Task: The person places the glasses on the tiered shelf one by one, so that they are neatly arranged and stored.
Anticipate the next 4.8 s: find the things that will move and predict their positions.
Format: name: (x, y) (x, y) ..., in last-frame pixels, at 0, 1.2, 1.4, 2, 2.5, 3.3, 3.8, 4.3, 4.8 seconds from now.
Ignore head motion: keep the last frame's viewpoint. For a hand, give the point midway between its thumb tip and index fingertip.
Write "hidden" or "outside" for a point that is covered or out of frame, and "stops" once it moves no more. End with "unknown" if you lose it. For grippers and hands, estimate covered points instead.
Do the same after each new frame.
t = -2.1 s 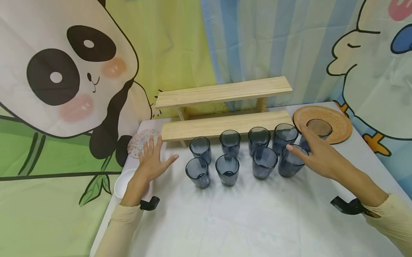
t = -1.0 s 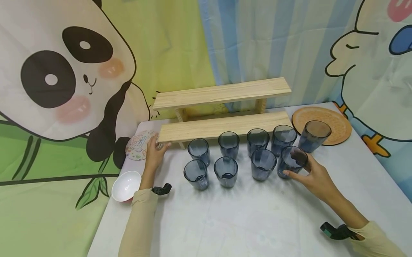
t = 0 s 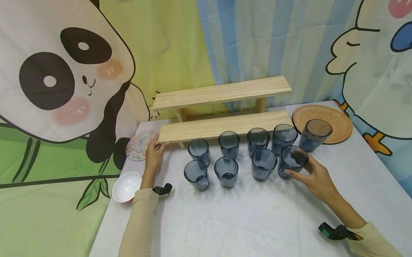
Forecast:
blue-gray drinking glass: (292, 162) (304, 125) (302, 109) (288, 74) (282, 69) stops
right hand: (290, 162) (299, 125) (297, 111) (284, 72) (279, 67) (278, 65) (278, 63) (300, 63) (293, 104)

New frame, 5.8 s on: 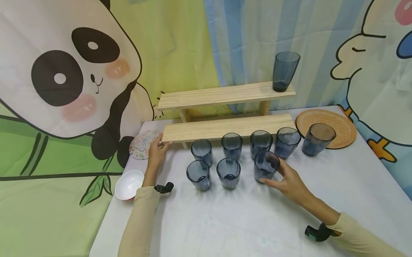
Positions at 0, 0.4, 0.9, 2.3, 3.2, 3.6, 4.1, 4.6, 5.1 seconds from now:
blue-gray drinking glass: (266, 167) (266, 167) (265, 167) (271, 112) (259, 74) stops
right hand: (264, 167) (263, 167) (263, 167) (267, 112) (256, 75) (255, 73) (251, 74) (255, 70) (260, 77)

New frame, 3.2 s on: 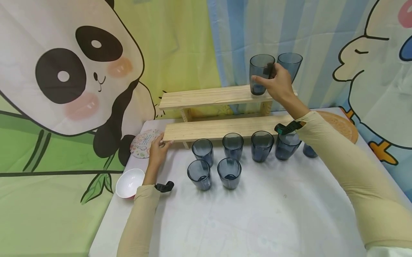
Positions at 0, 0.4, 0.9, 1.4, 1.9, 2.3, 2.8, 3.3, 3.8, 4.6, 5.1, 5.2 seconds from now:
blue-gray drinking glass: (230, 173) (230, 173) (230, 173) (230, 173) (230, 173) (230, 173) (230, 173) (230, 173) (230, 173) (233, 162) (230, 108) (228, 101)
right hand: (258, 75) (257, 74) (253, 74) (257, 71) (262, 77) (255, 113) (235, 170) (228, 174) (228, 174) (230, 162) (228, 108) (226, 101)

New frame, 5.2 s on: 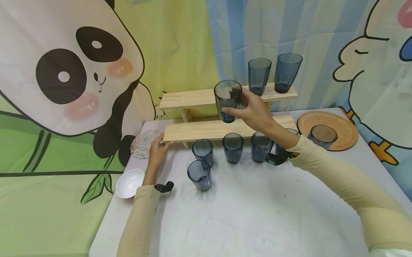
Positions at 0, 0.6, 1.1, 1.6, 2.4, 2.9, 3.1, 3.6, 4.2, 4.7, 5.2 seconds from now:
blue-gray drinking glass: (228, 101) (229, 80) stops
blue-gray drinking glass: (200, 175) (200, 175) (200, 175) (200, 175) (200, 175) (200, 175) (200, 175) (200, 176) (200, 176) (197, 171) (193, 140)
right hand: (225, 101) (226, 81) (229, 73) (230, 73) (220, 119) (207, 169) (203, 174) (199, 176) (198, 176) (195, 172) (192, 139)

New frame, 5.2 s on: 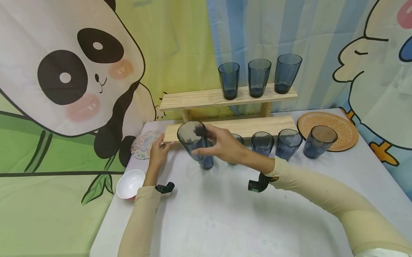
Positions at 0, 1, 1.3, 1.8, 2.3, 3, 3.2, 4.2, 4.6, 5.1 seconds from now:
blue-gray drinking glass: (193, 141) (196, 90) (200, 85) (202, 83) stops
blue-gray drinking glass: (319, 141) (319, 141) (319, 141) (319, 141) (319, 141) (319, 141) (319, 141) (318, 142) (319, 140) (314, 109)
right hand: (192, 139) (192, 87) (197, 79) (201, 76) (204, 85) (259, 107) (298, 112) (319, 143) (321, 140) (312, 109)

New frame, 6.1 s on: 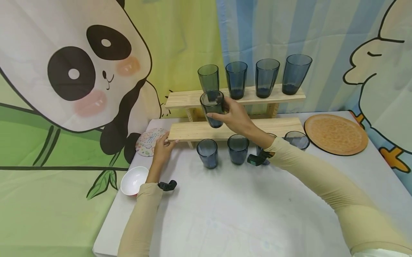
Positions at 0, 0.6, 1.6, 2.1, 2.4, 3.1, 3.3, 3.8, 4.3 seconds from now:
blue-gray drinking glass: (213, 109) (185, 90) (179, 85) stops
right hand: (209, 107) (185, 83) (178, 78) (179, 80) (179, 91) (240, 88) (268, 92) (298, 134) (292, 146)

